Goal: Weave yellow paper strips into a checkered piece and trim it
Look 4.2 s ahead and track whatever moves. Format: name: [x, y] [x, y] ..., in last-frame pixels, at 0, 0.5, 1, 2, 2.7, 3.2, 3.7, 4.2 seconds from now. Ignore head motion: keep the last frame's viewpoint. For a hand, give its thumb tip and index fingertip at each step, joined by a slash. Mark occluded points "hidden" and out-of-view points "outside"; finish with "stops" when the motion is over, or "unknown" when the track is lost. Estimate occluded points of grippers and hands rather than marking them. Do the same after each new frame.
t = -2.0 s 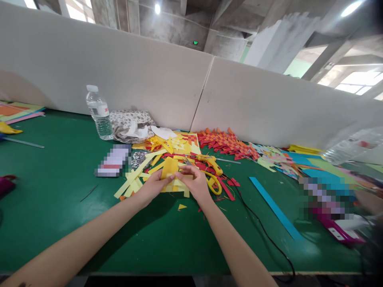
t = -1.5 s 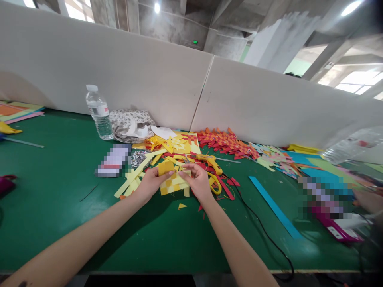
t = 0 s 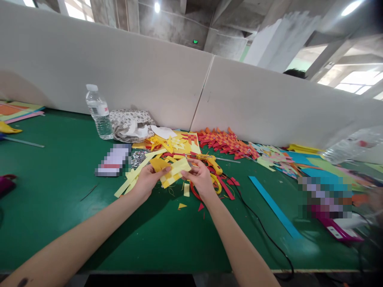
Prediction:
yellow checkered woven paper piece: [173, 172] [172, 178] [175, 174] [178, 173] [177, 179] [178, 184] [180, 185] [178, 180]
left hand: [171, 169]/[169, 166] [174, 173]/[173, 171] [172, 170]/[171, 167] [173, 171]/[170, 169] [178, 180]/[178, 177] [180, 187]/[177, 175] [180, 189]/[178, 179] [179, 183]/[178, 172]
right hand: [181, 172]/[187, 161] [178, 177]/[184, 162] [179, 179]/[181, 171] [181, 171]/[184, 169] [177, 176]/[181, 175] [176, 177]/[177, 174] [179, 173]/[179, 174] [179, 176]/[180, 169]

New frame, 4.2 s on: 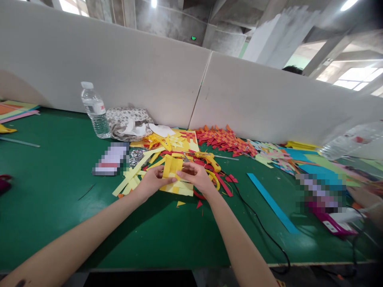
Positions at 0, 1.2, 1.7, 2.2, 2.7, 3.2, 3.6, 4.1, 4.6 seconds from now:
yellow checkered woven paper piece: [177, 178] [170, 178] [169, 179] [170, 197] [168, 200] stops
left hand: [178, 181]/[176, 170] [172, 172]/[169, 168] [170, 166]/[165, 159] [169, 226]/[173, 207] [172, 240]/[171, 215] [172, 243]/[172, 214] stops
right hand: [178, 174]/[178, 167] [176, 180]/[177, 170] [175, 181]/[176, 173] [177, 199]/[178, 191] [179, 201]/[177, 192] [169, 190]/[163, 183] [168, 188]/[161, 178] [168, 183]/[162, 183] [167, 191]/[160, 194]

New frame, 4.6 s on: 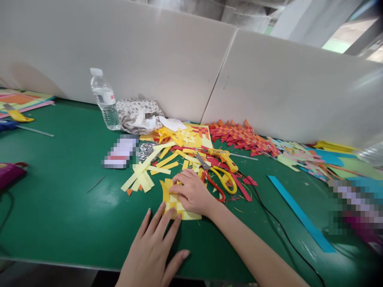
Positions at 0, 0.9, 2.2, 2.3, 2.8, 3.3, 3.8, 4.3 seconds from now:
yellow checkered woven paper piece: [178, 201] [178, 201] [176, 200] [176, 200] [168, 203] [171, 205] [178, 201] [178, 200]
right hand: [178, 191]/[170, 193] [182, 185]/[175, 184] [174, 197]/[175, 198] [175, 196]/[175, 197] [168, 191]/[165, 197] [172, 187]/[167, 190] [191, 194]/[186, 192] [189, 200]/[193, 199]

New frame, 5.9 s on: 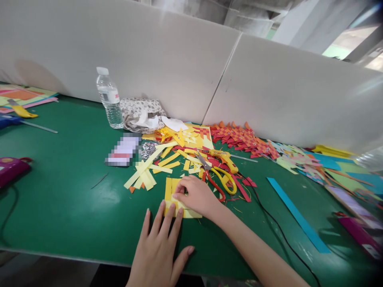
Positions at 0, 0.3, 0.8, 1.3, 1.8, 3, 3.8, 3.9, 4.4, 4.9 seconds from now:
right hand: [175, 194]/[178, 195] [175, 195]/[178, 196] [175, 194]/[177, 195] [170, 190]/[166, 193] [172, 191]/[167, 195] [181, 188]/[176, 191] [177, 192]/[180, 194] [181, 188]/[183, 190] [187, 190]/[188, 194] [188, 190]/[189, 195]

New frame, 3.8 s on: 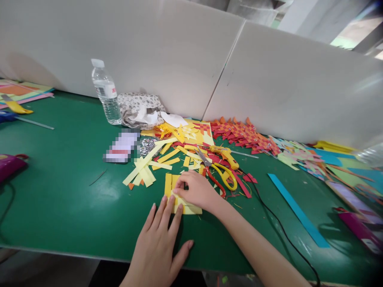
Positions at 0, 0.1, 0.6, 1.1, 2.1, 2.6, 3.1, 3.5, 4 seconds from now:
right hand: [177, 189]/[179, 191] [181, 185]/[183, 187] [187, 186]/[188, 191] [188, 186]/[189, 191] [177, 194]/[185, 193] [178, 194]/[185, 193] [200, 178]/[200, 182] [190, 186]/[191, 185] [182, 187]/[185, 182]

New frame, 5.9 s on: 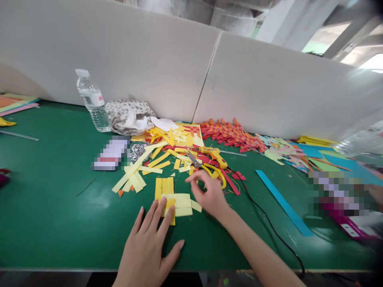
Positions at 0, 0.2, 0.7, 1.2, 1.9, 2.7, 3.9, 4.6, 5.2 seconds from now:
yellow hot glue gun: [214, 154] [214, 152] [222, 143] [188, 170] [187, 168] [187, 170] [202, 160] stops
right hand: [197, 181]/[193, 178] [210, 158]/[217, 152] [219, 152]/[226, 149] [195, 178]/[201, 178] [195, 178]/[201, 178] [194, 178]/[202, 178] [174, 186]/[174, 171] stops

